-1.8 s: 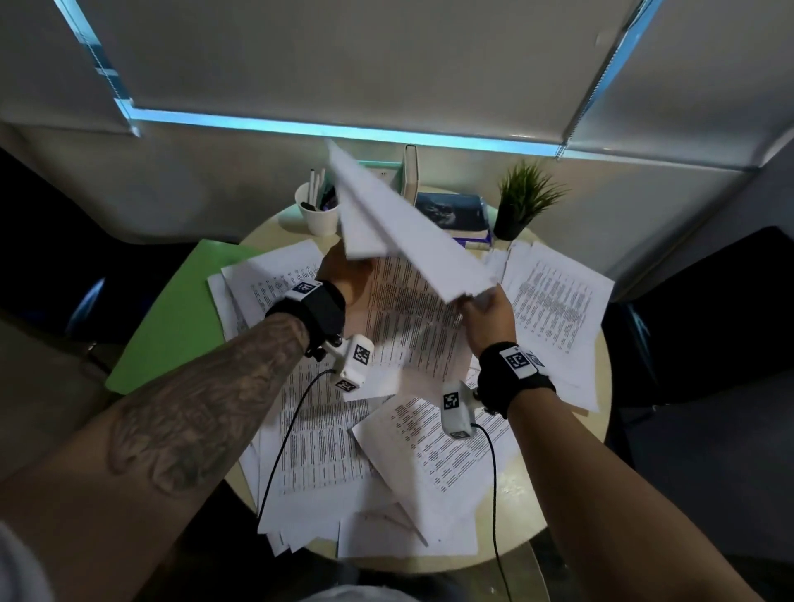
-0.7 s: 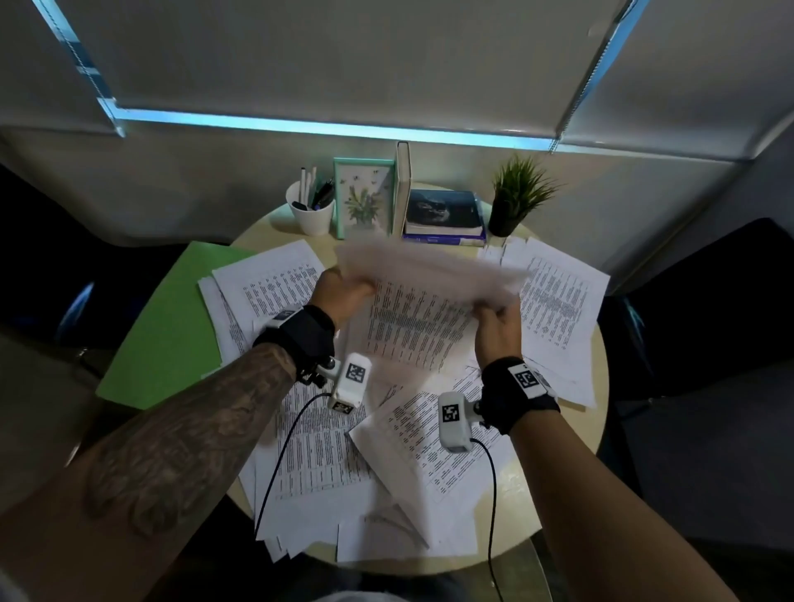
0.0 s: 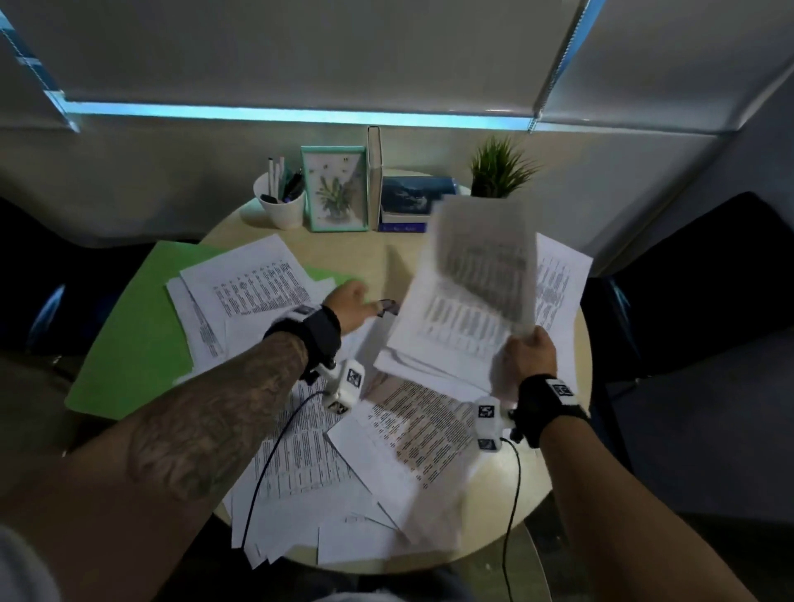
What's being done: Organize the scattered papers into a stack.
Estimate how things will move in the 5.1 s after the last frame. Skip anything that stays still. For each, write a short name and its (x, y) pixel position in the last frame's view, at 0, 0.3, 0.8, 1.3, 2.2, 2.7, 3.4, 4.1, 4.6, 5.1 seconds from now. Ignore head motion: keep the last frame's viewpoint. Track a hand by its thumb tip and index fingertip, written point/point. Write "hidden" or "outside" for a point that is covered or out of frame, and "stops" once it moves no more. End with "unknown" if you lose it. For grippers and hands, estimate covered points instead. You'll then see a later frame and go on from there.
bunch of printed papers: (471, 295) (516, 287) (489, 323) (489, 323) (489, 323) (489, 323) (489, 323) hidden hidden hidden
bunch of printed papers: (417, 441) (417, 441) (417, 441) (419, 413) (408, 419) (417, 418) (471, 372) (558, 242) (495, 194) (453, 262)
left hand: (381, 304)/(370, 293) (377, 389)/(361, 360) (365, 399)/(348, 367) (367, 410)/(353, 371) (365, 412)/(353, 379) (365, 409)/(347, 370) (357, 409)/(339, 368) (376, 331)/(349, 308) (418, 216)/(409, 207) (393, 281)/(392, 282)
right hand: (515, 341)/(512, 335) (553, 328)/(558, 323) (498, 419)/(528, 412) (464, 413)/(505, 421) (461, 427)/(479, 422) (472, 440)/(470, 440) (545, 370)/(540, 360) (629, 244)/(629, 227) (566, 169)/(575, 158) (494, 320)/(493, 304)

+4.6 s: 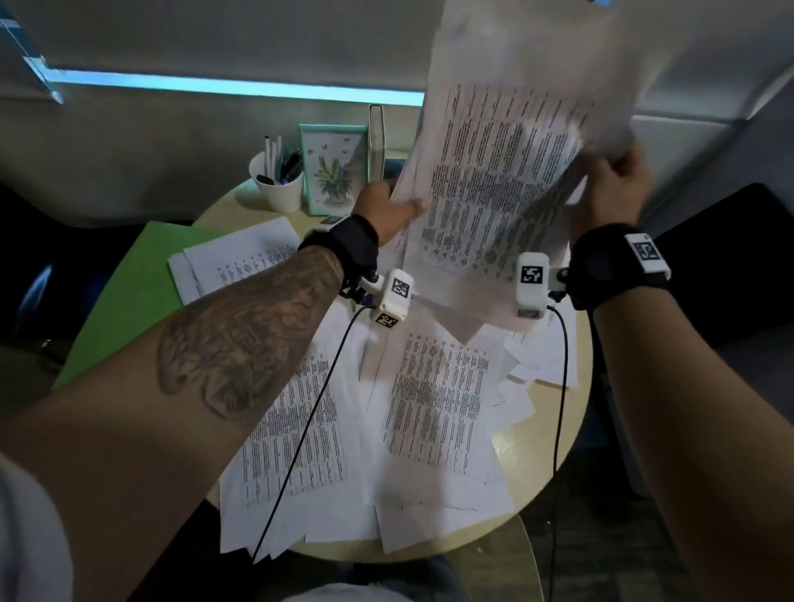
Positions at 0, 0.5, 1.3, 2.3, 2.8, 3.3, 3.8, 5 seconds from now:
bunch of printed papers: (506, 180) (458, 250) (505, 280) (505, 280) (505, 280) (505, 280) hidden hidden
bunch of printed papers: (437, 403) (437, 403) (437, 403) (408, 397) (401, 392) (425, 370) (533, 278) (492, 294)
bunch of printed papers: (298, 428) (298, 428) (289, 422) (317, 424) (321, 421) (322, 420) (322, 420) (352, 405)
left hand: (424, 201)/(414, 192) (395, 269)/(395, 269) (338, 391)/(317, 359) (345, 396)/(313, 354) (347, 393)/(310, 357) (342, 394)/(310, 361) (339, 395)/(309, 358) (325, 389)/(303, 364)
right hand: (583, 154)/(594, 143) (498, 310)/(497, 295) (490, 365)/(510, 364) (451, 386)/(473, 373) (428, 390)/(430, 392) (475, 373)/(469, 359) (567, 297)/(568, 285) (376, 409)/(389, 398)

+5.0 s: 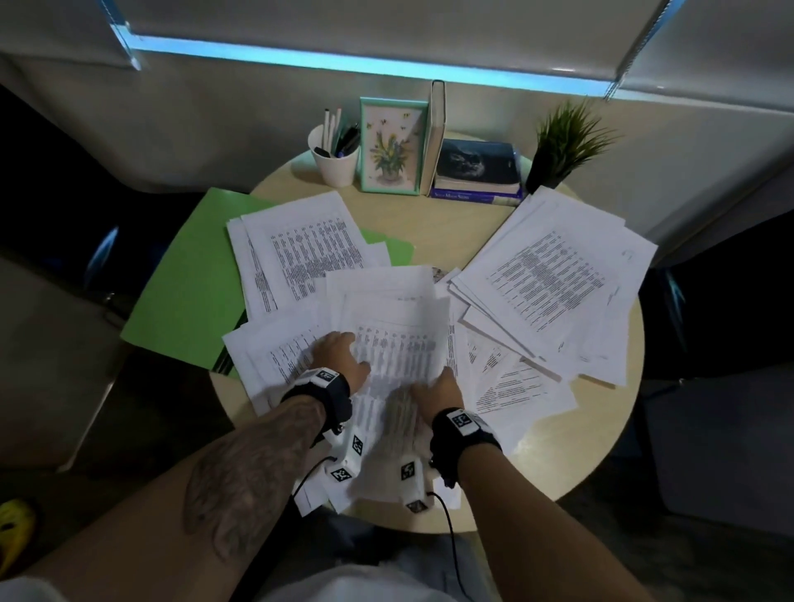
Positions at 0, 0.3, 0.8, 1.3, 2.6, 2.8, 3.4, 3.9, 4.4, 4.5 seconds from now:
bunch of printed papers: (392, 379) (396, 383) (393, 385) (387, 384) (539, 260) stops
bunch of printed papers: (275, 357) (275, 357) (275, 357) (275, 357) (347, 388) (381, 384) (383, 384) (382, 381) (410, 371) (417, 372)
left hand: (368, 360)/(348, 334) (345, 352)/(318, 330) (356, 353)/(330, 328) (343, 350)/(316, 328) (349, 367)/(325, 335) (376, 367)/(357, 333) (363, 378)/(344, 346) (360, 375)/(343, 343) (348, 349)/(315, 333) (351, 342)/(350, 338)
right hand: (416, 385)/(429, 376) (433, 376)/(436, 374) (434, 385)/(436, 380) (431, 383)/(430, 380) (521, 326)/(522, 320) (463, 360)/(477, 352) (437, 382)/(454, 370) (423, 380)/(440, 374) (457, 381)/(460, 375) (467, 373)/(469, 363)

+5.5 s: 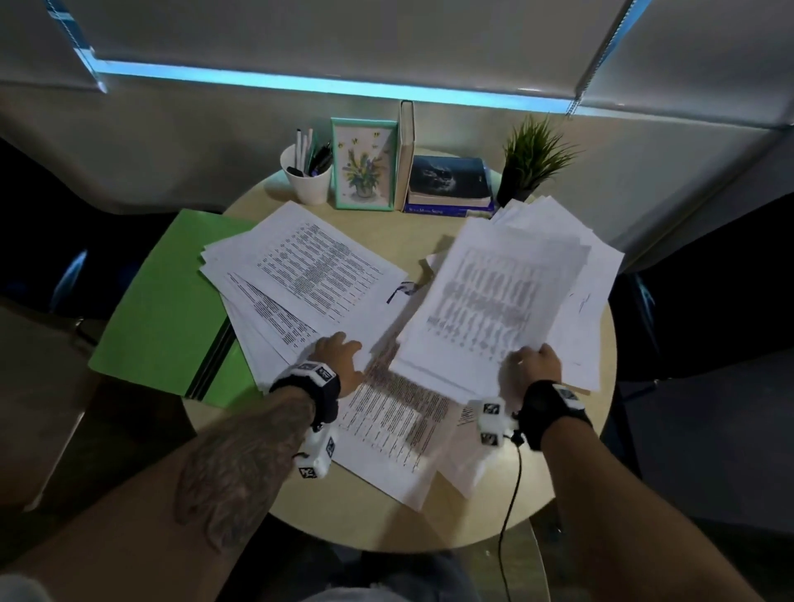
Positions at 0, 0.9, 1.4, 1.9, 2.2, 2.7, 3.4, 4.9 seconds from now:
green folder with black spine: (176, 313) (176, 313) (176, 313) (176, 313) (180, 314) (201, 315) (182, 313) (205, 315)
bunch of printed papers: (489, 308) (507, 276) stops
bunch of printed papers: (313, 276) (309, 298) (295, 334) (331, 381) (334, 390) (347, 393) (336, 355) (373, 341)
left hand: (360, 368)/(355, 337) (350, 385)/(340, 353) (318, 388)/(298, 362) (311, 406)/(294, 365) (303, 403)/(275, 365) (305, 372)/(270, 355) (286, 339)/(281, 343) (326, 339)/(325, 329)
right hand: (529, 353)/(525, 351) (458, 393)/(474, 384) (453, 406)/(454, 414) (443, 396)/(442, 399) (424, 390)/(430, 393) (389, 398)/(403, 380) (382, 368)/(409, 348) (413, 342)/(419, 345)

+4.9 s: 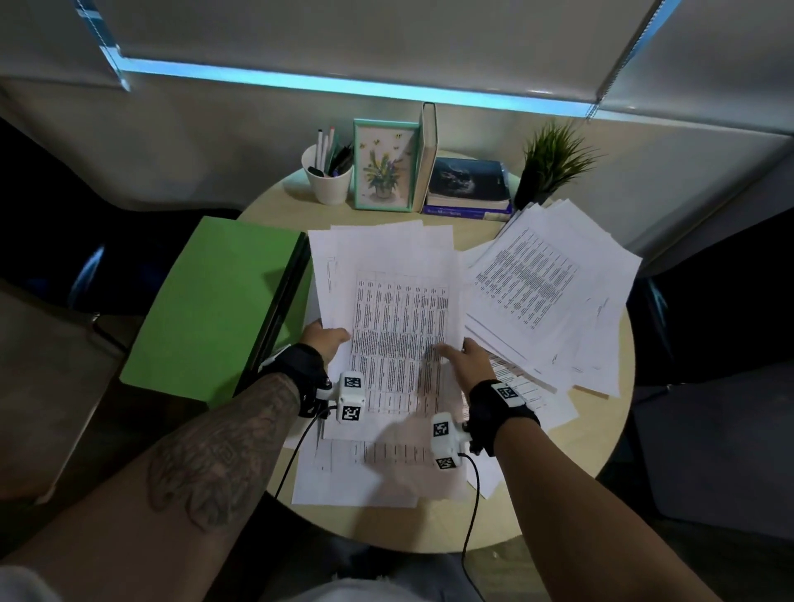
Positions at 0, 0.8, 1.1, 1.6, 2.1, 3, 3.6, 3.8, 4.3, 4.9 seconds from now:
green folder with black spine: (226, 310) (226, 310) (226, 310) (226, 310) (226, 310) (226, 310) (211, 315) (213, 317) (215, 331) (213, 331)
bunch of printed papers: (395, 341) (568, 277) (547, 292) stops
bunch of printed papers: (536, 400) (536, 400) (536, 400) (446, 410) (390, 425) (376, 411) (367, 417) (366, 425) (375, 424) (379, 411)
left hand: (348, 339)/(346, 329) (362, 381)/(356, 345) (361, 378)/(356, 344) (370, 386)/(361, 350) (367, 388)/(357, 347) (341, 380)/(316, 342) (341, 380)/(309, 353) (342, 384)/(317, 359) (356, 386)/(320, 360) (350, 373)/(320, 354)
right hand: (436, 344)/(441, 346) (595, 309)/(612, 309) (531, 330)/(538, 313) (423, 428)/(415, 399) (414, 441)/(445, 398) (428, 428)/(447, 398) (432, 419)/(452, 391) (419, 437)/(443, 400) (431, 399)/(465, 379) (443, 406)/(440, 399)

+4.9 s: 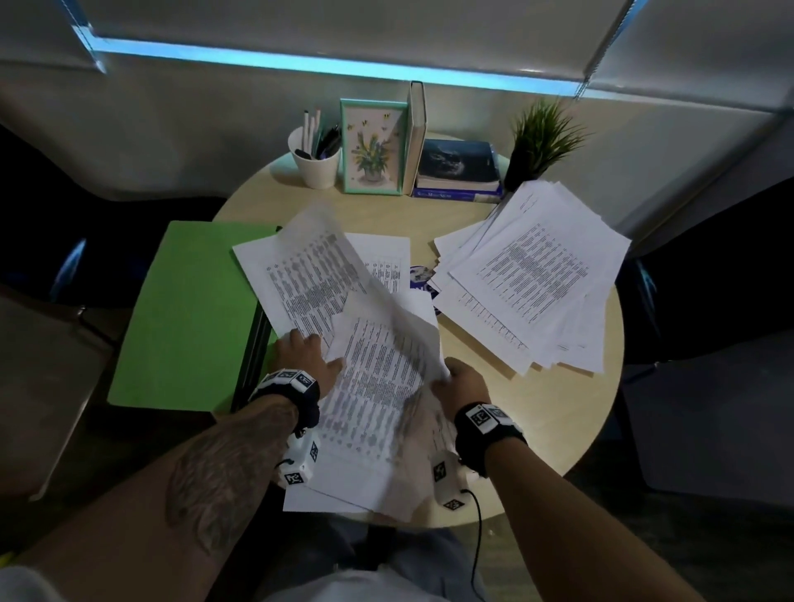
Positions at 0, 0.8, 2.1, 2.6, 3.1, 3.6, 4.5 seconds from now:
green folder with black spine: (203, 318) (226, 316) (221, 331) (210, 330) stops
bunch of printed papers: (375, 391) (530, 272) (484, 253) stops
bunch of printed papers: (385, 267) (370, 349) (362, 368) (356, 347) (352, 337) (357, 356) (343, 348)
left hand: (344, 356)/(313, 338) (356, 364)/(338, 347) (317, 354)/(303, 346) (318, 342)/(297, 340) (305, 346)/(294, 336) (309, 376)/(313, 364) (297, 355)/(293, 349)
right hand: (438, 386)/(435, 379) (580, 282)/(583, 281) (399, 377)/(413, 373) (400, 346)/(408, 335) (435, 376)/(435, 372) (436, 378)/(434, 385) (401, 360)/(404, 359)

